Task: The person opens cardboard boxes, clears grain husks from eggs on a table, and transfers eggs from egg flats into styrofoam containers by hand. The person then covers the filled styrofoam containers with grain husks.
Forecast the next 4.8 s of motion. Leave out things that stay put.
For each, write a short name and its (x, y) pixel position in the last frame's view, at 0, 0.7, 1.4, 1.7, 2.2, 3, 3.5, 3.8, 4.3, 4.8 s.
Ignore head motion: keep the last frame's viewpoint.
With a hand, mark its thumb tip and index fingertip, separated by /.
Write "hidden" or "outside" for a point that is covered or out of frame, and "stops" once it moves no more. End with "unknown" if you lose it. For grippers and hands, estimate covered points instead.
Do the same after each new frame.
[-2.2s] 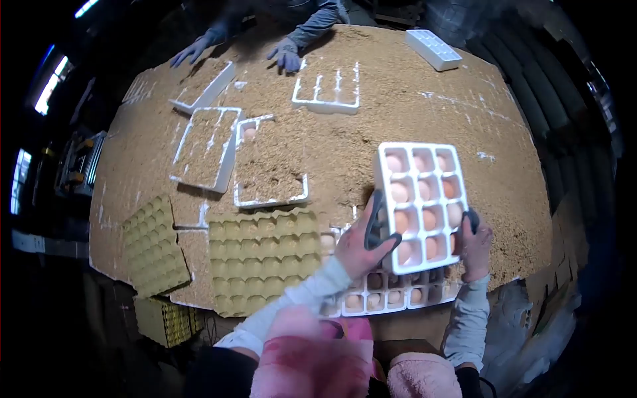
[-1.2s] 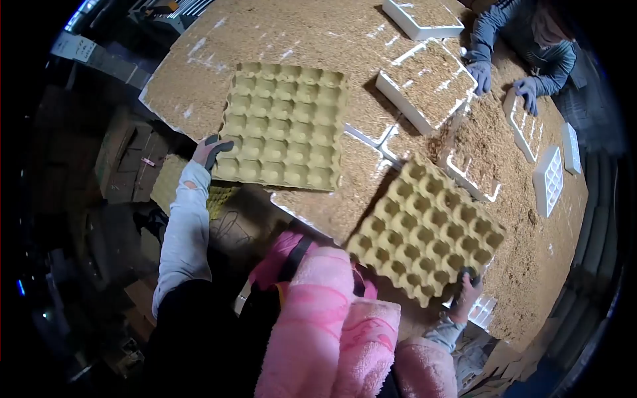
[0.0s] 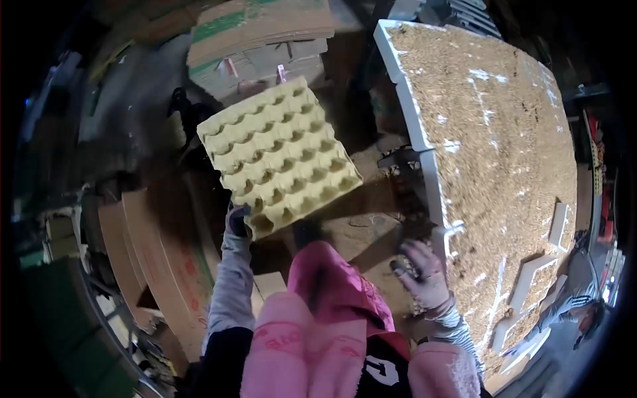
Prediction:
yellow-green cardboard egg flat: (279, 161) (296, 133) hidden hidden hidden hidden hidden hidden hidden hidden
yellow-green cardboard egg flat: (279, 156) (292, 138) stops
husk-filled styrofoam container: (532, 282) (532, 282) (532, 282) (532, 282) (532, 282) (537, 310) (531, 311) stops
husk-filled styrofoam container: (561, 225) (561, 225) (561, 225) (561, 225) (561, 225) (567, 239) (558, 233) (558, 259) stops
left hand: (244, 208)/(246, 189) (287, 137)/(274, 124) (529, 287)/(543, 271) (535, 320)/(542, 316) (543, 273)/(553, 263) (568, 246)/(576, 237) (562, 221)/(566, 206) (548, 243)/(557, 233) (507, 315)/(522, 305) (507, 342)/(519, 337)
right hand: (399, 270)/(402, 244) (396, 250)/(401, 234) (501, 335)/(512, 341) (535, 326)/(539, 323) (499, 343)/(510, 342) (560, 291)/(564, 290) (544, 261)/(546, 260) (510, 317)/(514, 313) (486, 380)/(481, 387) (503, 379)/(508, 380)

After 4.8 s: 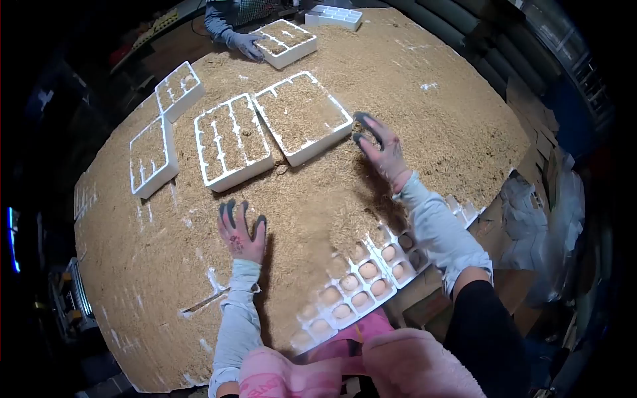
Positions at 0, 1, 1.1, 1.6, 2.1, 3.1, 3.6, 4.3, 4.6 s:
empty white styrofoam container: (333, 16) (333, 16) (333, 16) (333, 16) (333, 16) (422, 177) (495, 112) (293, 265) (150, 337)
left hand: (263, 222)/(244, 203) (360, 201)/(332, 184) (396, 195)/(372, 170) (240, 357)/(210, 361) (397, 285)/(380, 264) (319, 289)/(299, 288) (422, 236)/(404, 225) (345, 303)/(327, 301) (162, 373)/(155, 375)
right hand: (358, 140)/(361, 117) (408, 164)/(406, 141) (399, 170)/(395, 145) (219, 294)/(202, 277) (398, 259)/(381, 247) (427, 216)/(417, 199) (488, 129)/(487, 114) (307, 305)/(286, 293) (168, 359)/(148, 353)

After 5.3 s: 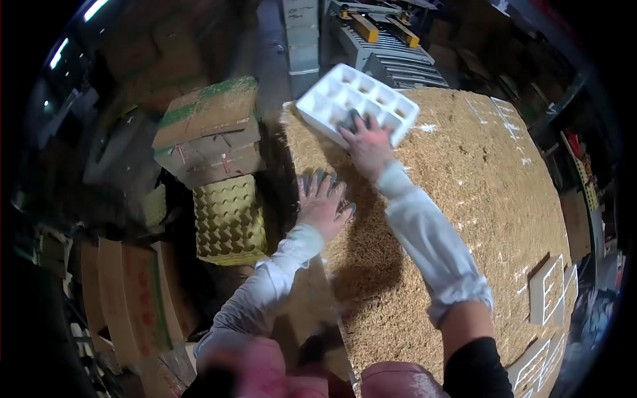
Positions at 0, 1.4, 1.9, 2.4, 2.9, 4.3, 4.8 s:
empty white styrofoam container: (357, 107) hidden outside hidden hidden hidden hidden
left hand: (346, 209)/(338, 183) outside outside unknown

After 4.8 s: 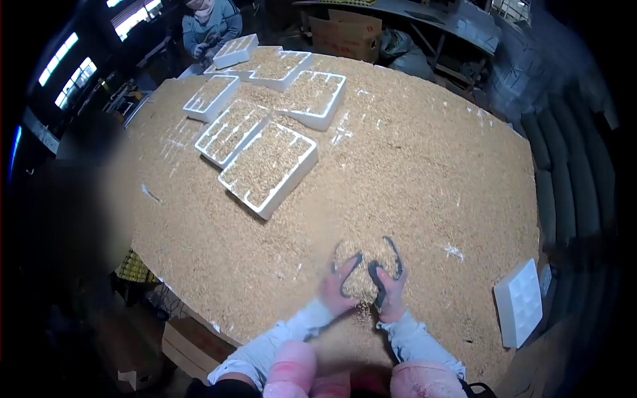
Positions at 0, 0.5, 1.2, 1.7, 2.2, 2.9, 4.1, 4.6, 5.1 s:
empty white styrofoam container: (519, 303) (519, 303) (519, 303) (523, 289) (498, 343) outside (518, 288) stops
left hand: (365, 295)/(356, 256) (240, 129)/(230, 119) (211, 138)/(199, 133) (280, 256)/(280, 232) (423, 396)/(444, 376) (501, 287)/(503, 266) (458, 331)/(469, 311) (456, 340)/(452, 318) (179, 96)/(183, 102)
right hand: (376, 269)/(384, 242) (304, 109)/(310, 107) (400, 246)/(414, 216) (511, 313)/(524, 293) (494, 363)/(492, 359) outside (515, 347)/(528, 336) (437, 342)/(451, 328) (226, 89)/(232, 71)

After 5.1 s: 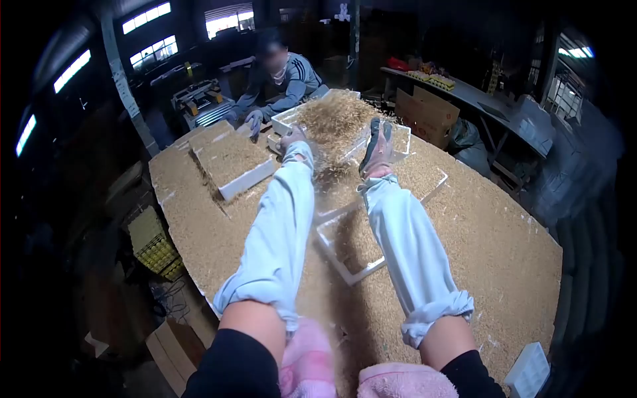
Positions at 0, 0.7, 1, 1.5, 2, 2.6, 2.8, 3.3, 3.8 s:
left hand: (296, 128)/(296, 135) (406, 352)/(418, 341) (466, 374)/(478, 355) outside outside (218, 225)/(208, 212) (332, 341)/(332, 328) (428, 384)/(430, 367) (424, 377)/(416, 359)
right hand: (371, 153)/(378, 137) (487, 365)/(503, 355) outside outside outside (249, 273)/(260, 244) outside/(402, 386) outside (524, 381)/(537, 372)

